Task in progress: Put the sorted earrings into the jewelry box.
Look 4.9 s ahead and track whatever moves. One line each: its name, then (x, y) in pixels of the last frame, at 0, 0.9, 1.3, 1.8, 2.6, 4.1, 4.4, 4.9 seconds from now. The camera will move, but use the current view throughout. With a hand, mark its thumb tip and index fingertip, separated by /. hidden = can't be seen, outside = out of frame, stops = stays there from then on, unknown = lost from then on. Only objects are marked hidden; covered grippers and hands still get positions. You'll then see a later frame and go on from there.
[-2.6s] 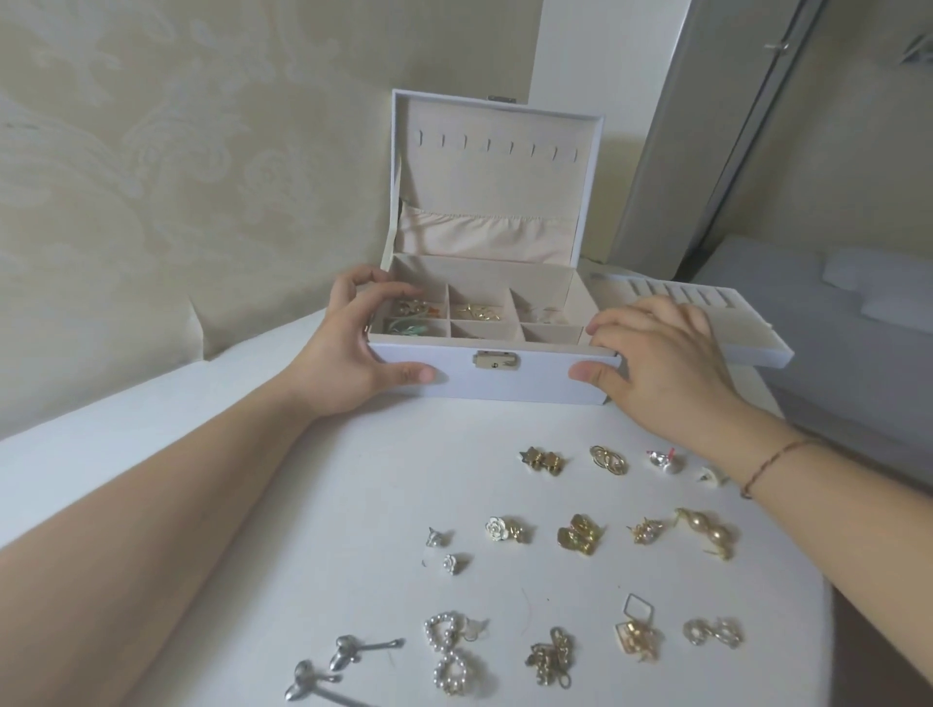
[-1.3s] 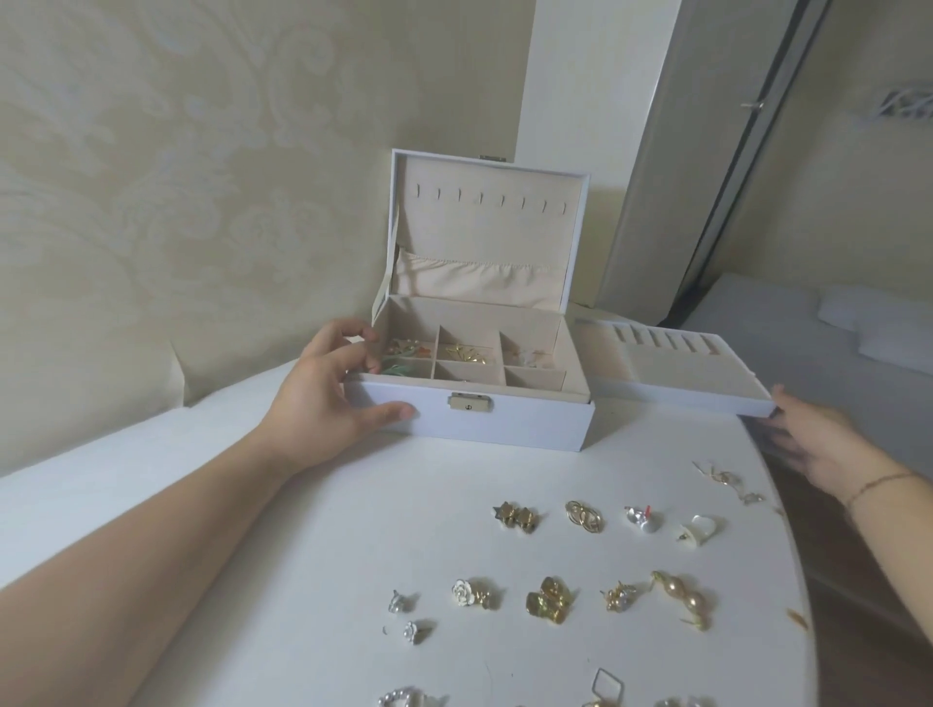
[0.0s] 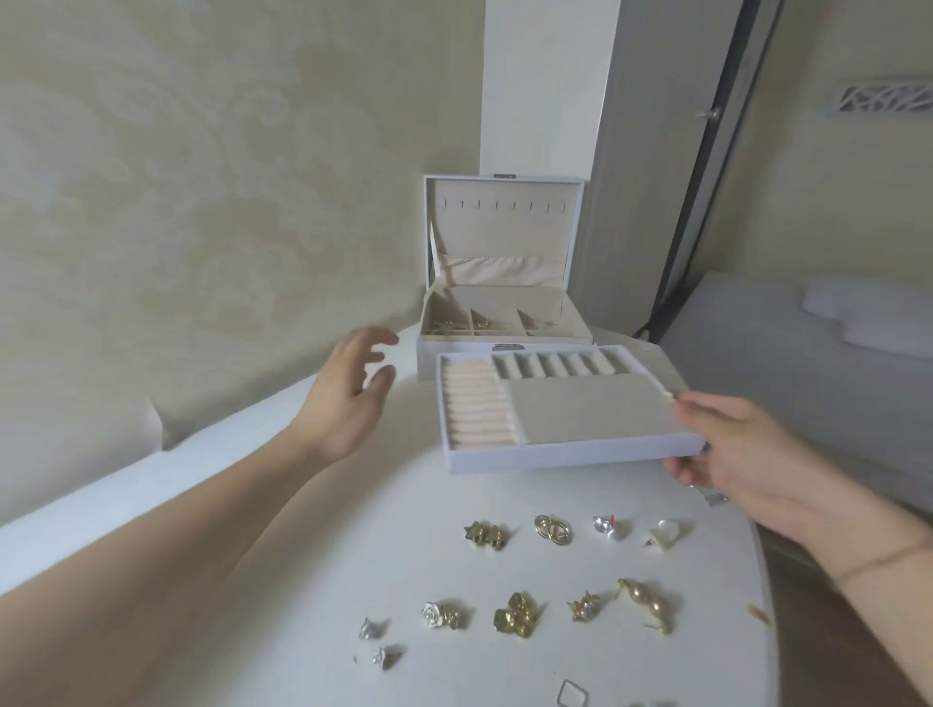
compartment tray: (564, 407) (457, 438) (442, 436) stops
beige tray cover panel: (595, 407) (484, 435) (303, 428) (254, 447) stops
chunky gold earrings: (485, 535) (485, 535) (485, 535) (485, 535) (479, 516) (415, 424) stops
gold oval earrings: (553, 529) (553, 529) (553, 529) (553, 529) hidden (539, 533) (536, 538) (486, 409)
left hand: (385, 364)/(400, 343) (398, 459)/(403, 409) (235, 319)/(313, 339) (413, 454)/(400, 412) (427, 492)/(399, 444) (406, 481)/(409, 471) stops
right hand: (668, 406)/(651, 413) (567, 399)/(560, 414) (372, 431)/(366, 443) (491, 495)/(469, 475) (486, 518)/(472, 520) (542, 546)/(523, 529) (537, 546)/(518, 533) (486, 417)/(484, 410)

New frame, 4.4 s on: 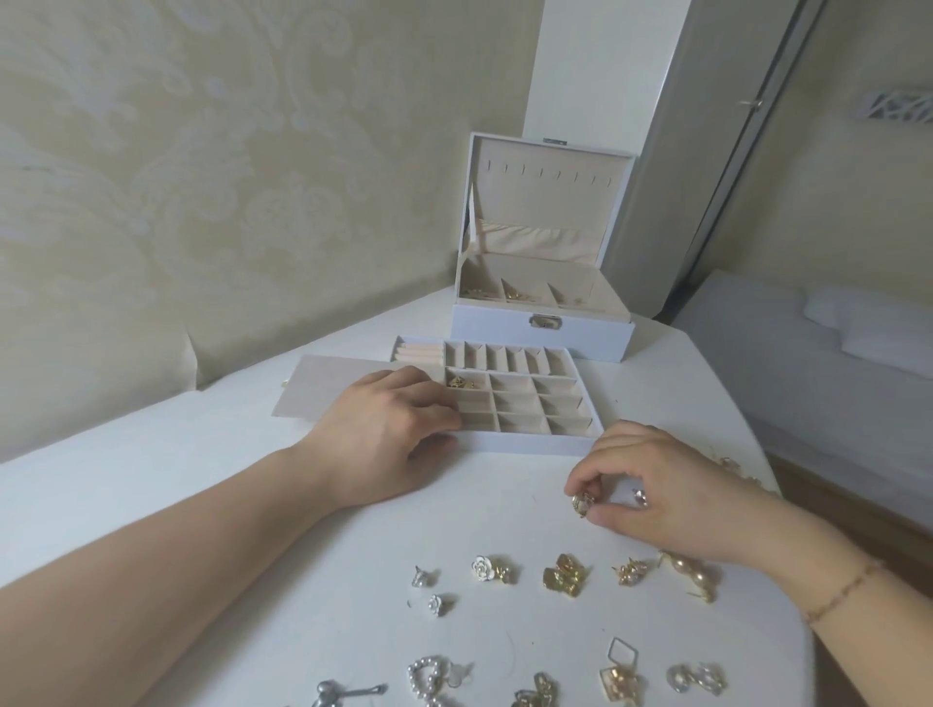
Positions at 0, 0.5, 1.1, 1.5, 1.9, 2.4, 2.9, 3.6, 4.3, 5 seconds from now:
gold oval earrings: (582, 504) (533, 376) (508, 391) stops
silver and red earrings: (641, 497) (641, 497) (641, 497) (641, 497) (644, 494) (604, 398) (531, 370) stops
white earrings: (696, 512) (696, 512) (696, 512) (696, 512) (696, 512) (696, 512) (696, 512) (696, 512) (698, 508) (586, 361)
left hand: (450, 441)/(452, 432) (449, 440)/(452, 432) (449, 441)/(453, 432) (449, 442)/(451, 431) (437, 452)/(435, 437) stops
right hand: (582, 512)/(566, 498) (530, 384)/(531, 376) (539, 370)/(520, 367) (629, 410)/(607, 411) (645, 507)/(634, 488) (602, 406)/(601, 410) (534, 364)/(522, 368) (585, 342)/(557, 348) (686, 519)/(691, 516) (590, 369)/(587, 361)

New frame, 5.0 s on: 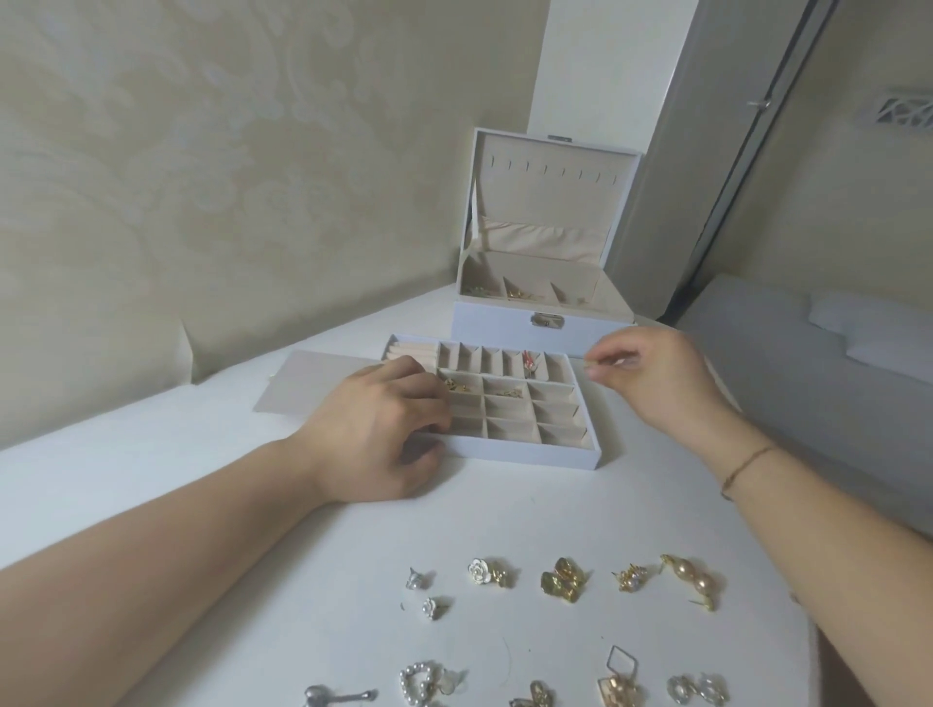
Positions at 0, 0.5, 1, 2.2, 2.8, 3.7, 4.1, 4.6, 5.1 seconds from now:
white earrings: (588, 361) (555, 359) hidden hidden hidden hidden hidden hidden hidden
thin dangling earrings: (728, 471) (728, 471) (728, 471) (583, 368) (553, 392) stops
small gold jeweled earrings: (631, 577) (631, 577) (631, 577) (631, 577) (631, 577) (631, 577) (631, 577) (632, 576) (614, 585)
left hand: (434, 453)/(433, 438) (435, 451)/(434, 438) (435, 452)/(435, 437) (435, 449)/(434, 438) (436, 448)/(437, 438) (436, 448)/(436, 438) (436, 446)/(435, 438) (438, 442)/(442, 423) (445, 424)/(434, 421)
right hand: (591, 370)/(588, 361) (568, 360)/(549, 355) (752, 400)/(717, 394) (598, 377)/(590, 380) (563, 390)/(555, 393) (573, 384)/(552, 382) (589, 392)/(560, 385) (629, 591)/(616, 570) (609, 596)/(603, 584)

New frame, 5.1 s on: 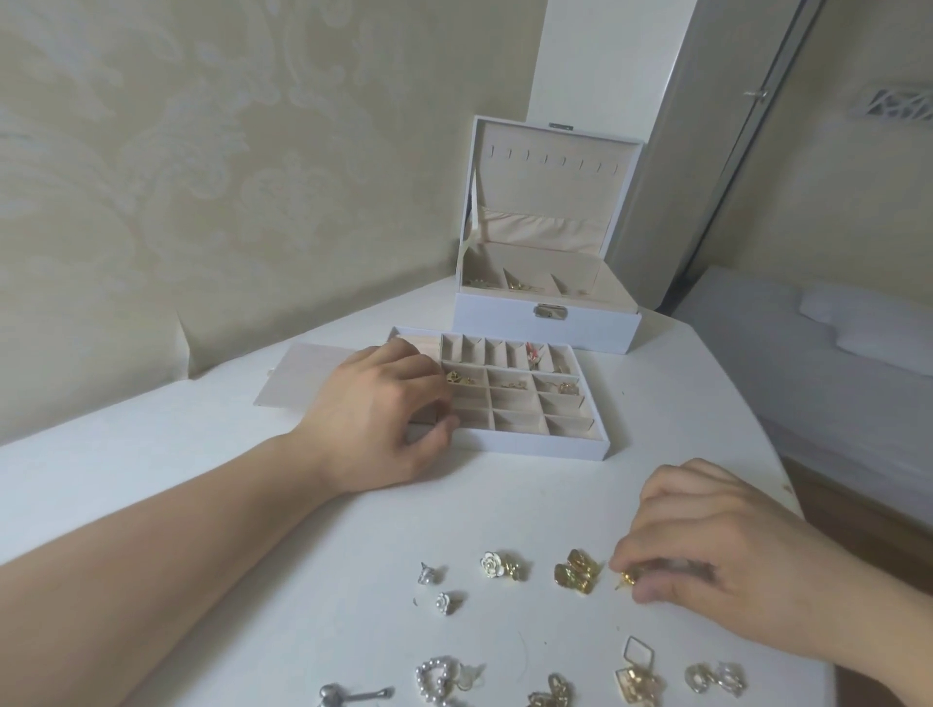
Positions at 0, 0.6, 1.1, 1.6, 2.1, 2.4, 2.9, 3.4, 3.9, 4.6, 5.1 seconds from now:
small gold jeweled earrings: (628, 577) (528, 336) (522, 347) hidden hidden hidden hidden hidden hidden hidden hidden
gold pearl earrings: (701, 565) (701, 565) (701, 565) (701, 565) (670, 520) (536, 335) (498, 328) hidden hidden hidden hidden
gold flower earrings: (576, 571) (576, 571) (576, 571) (576, 571) (576, 571) (576, 571) (576, 571) (576, 571) (577, 576) (466, 384) (459, 401)
left hand: (452, 417)/(440, 414) (453, 433)/(444, 429) (452, 434)/(444, 430) (453, 437)/(452, 428) (447, 437)/(452, 433) (442, 437)/(450, 431) (445, 437)/(451, 432) (445, 439)/(451, 432) (443, 437)/(450, 428) (398, 395)/(415, 375) (401, 400)/(417, 381)
right hand: (624, 588)/(617, 576) (527, 340)/(519, 334) (544, 346)/(513, 354) (680, 509)/(650, 464) (658, 539)/(657, 544) (535, 337)/(532, 339) (501, 317)/(494, 329) (521, 397)/(508, 393) (569, 607)/(549, 573) (476, 388)/(472, 385) (464, 443)/(467, 445)

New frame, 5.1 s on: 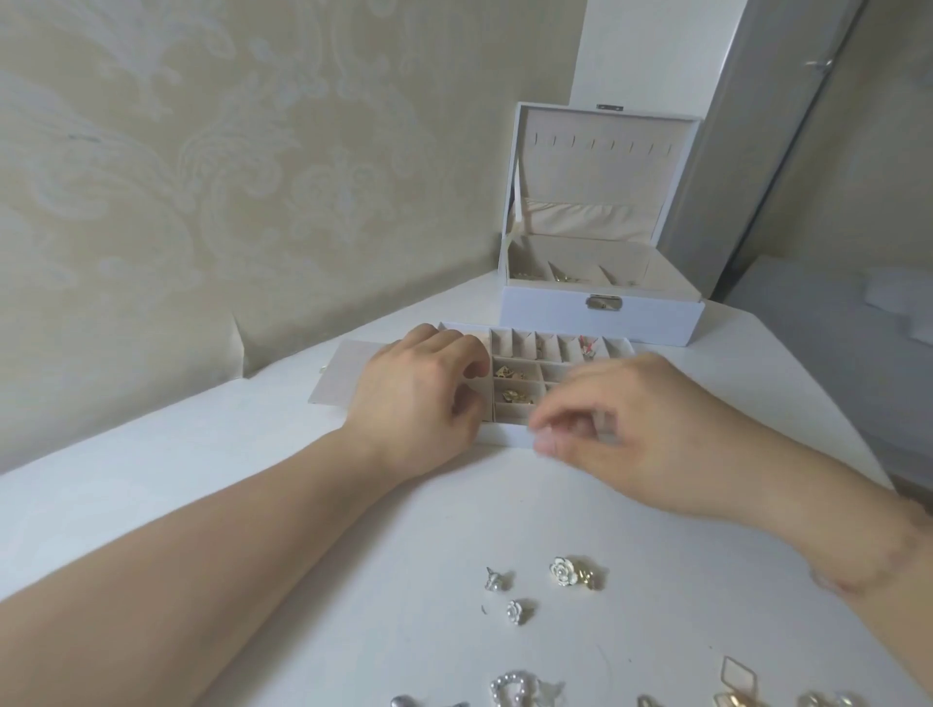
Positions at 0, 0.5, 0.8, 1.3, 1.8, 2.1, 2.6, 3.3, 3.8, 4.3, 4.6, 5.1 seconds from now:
white rose earring: (563, 571) (558, 571) (585, 512) (524, 341) hidden hidden hidden hidden hidden hidden hidden hidden
gold-backed rose earring: (588, 579) (588, 579) (588, 579) (588, 579) (588, 579) (583, 472) (517, 339) hidden hidden hidden hidden hidden
pair of silver stud earrings: (504, 596) (504, 596) (504, 596) (504, 596) (504, 596) (504, 596) (504, 596) (511, 588) (511, 336) (496, 346) hidden hidden
left hand: (455, 395)/(471, 376) (461, 392)/(478, 378) (460, 390)/(477, 379) (462, 391)/(478, 392) (465, 392)/(478, 393) (461, 392)/(478, 394) (464, 394)/(475, 395) (463, 397)/(475, 396) (467, 396)/(473, 398) (469, 392)/(472, 401) (494, 392)/(494, 374) (554, 415)/(511, 348)
right hand: (530, 439)/(532, 441) (551, 578)/(543, 557) (580, 510)/(594, 515) (523, 344)/(527, 343) (564, 481)/(568, 470) (600, 477)/(601, 485) (529, 330)/(516, 335) (497, 631)/(491, 610) (511, 337)/(507, 342) (520, 317)/(509, 323) (642, 434)/(630, 437) (809, 517)/(795, 520)

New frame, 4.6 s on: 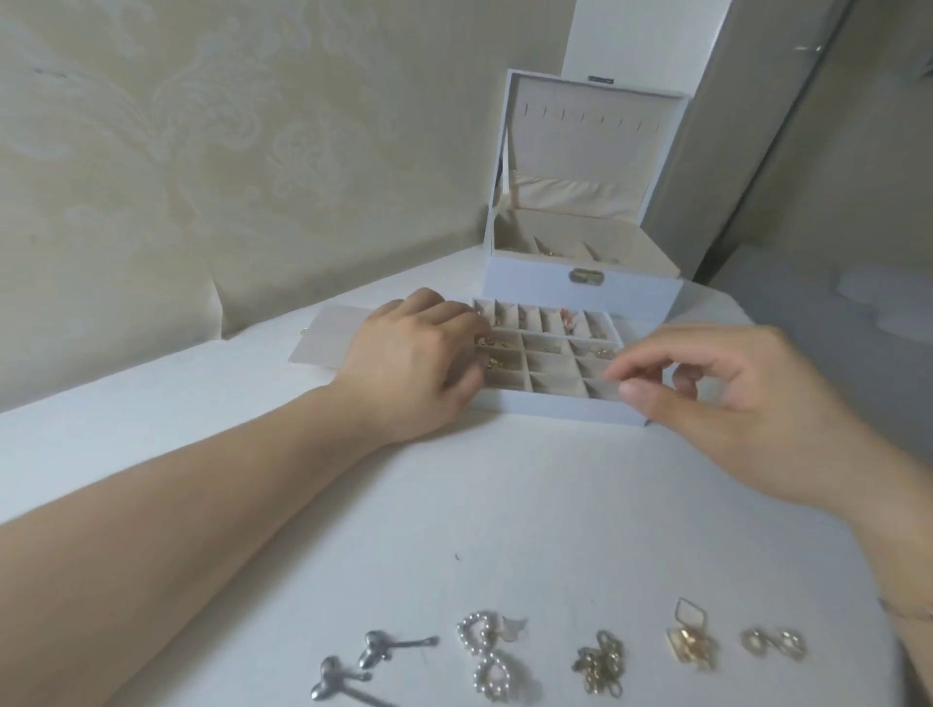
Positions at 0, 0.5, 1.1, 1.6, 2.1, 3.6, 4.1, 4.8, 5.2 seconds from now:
round crystal earrings: (773, 641) (773, 641) (773, 641) (705, 459) (537, 359) hidden hidden hidden hidden
gold square-hoop earrings: (690, 637) (690, 637) (690, 637) (690, 637) (690, 637) (650, 349) (599, 367) (605, 377) (605, 377)
left hand: (476, 356)/(476, 340) (533, 379)/(494, 316) (545, 384)/(505, 331) (498, 367)/(485, 354) (518, 384)/(486, 359) (519, 383)/(487, 357) (520, 379)/(488, 349) (507, 368)/(484, 345) (508, 367)/(484, 346)
right hand: (615, 392)/(603, 395) (764, 469)/(752, 472) (773, 672)/(741, 628) (689, 470)/(712, 468) (538, 353)/(537, 355) (641, 353)/(643, 343) (601, 368)/(593, 366) (596, 668)/(558, 643) (590, 623)/(576, 611)

